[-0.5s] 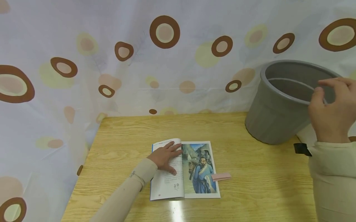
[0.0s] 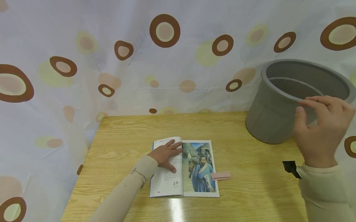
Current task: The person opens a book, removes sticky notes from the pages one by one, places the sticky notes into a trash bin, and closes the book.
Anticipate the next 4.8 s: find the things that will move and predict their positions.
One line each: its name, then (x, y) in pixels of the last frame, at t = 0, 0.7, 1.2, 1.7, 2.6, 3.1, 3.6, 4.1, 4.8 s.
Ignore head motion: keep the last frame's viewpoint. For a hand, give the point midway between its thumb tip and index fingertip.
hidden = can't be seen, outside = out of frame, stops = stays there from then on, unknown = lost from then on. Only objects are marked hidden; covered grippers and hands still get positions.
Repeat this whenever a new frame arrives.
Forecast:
narrow pink sticky note: (221, 176) (221, 176) (221, 176) (215, 176) (216, 177) (219, 173) (238, 147) (267, 121) (299, 88)
right hand: (301, 103) (235, 143) (219, 166) (216, 169) (218, 173) (220, 170) (237, 146) (268, 119) (305, 85)

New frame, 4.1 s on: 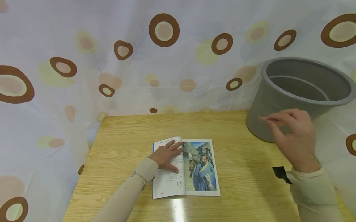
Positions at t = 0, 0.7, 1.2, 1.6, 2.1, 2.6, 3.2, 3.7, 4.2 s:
narrow pink sticky note: (266, 119) (299, 86) (294, 89) (284, 89) hidden hidden hidden hidden hidden
right hand: (268, 118) (305, 83) (298, 86) (301, 87) (303, 89) (268, 113) (192, 172) (204, 163) unknown

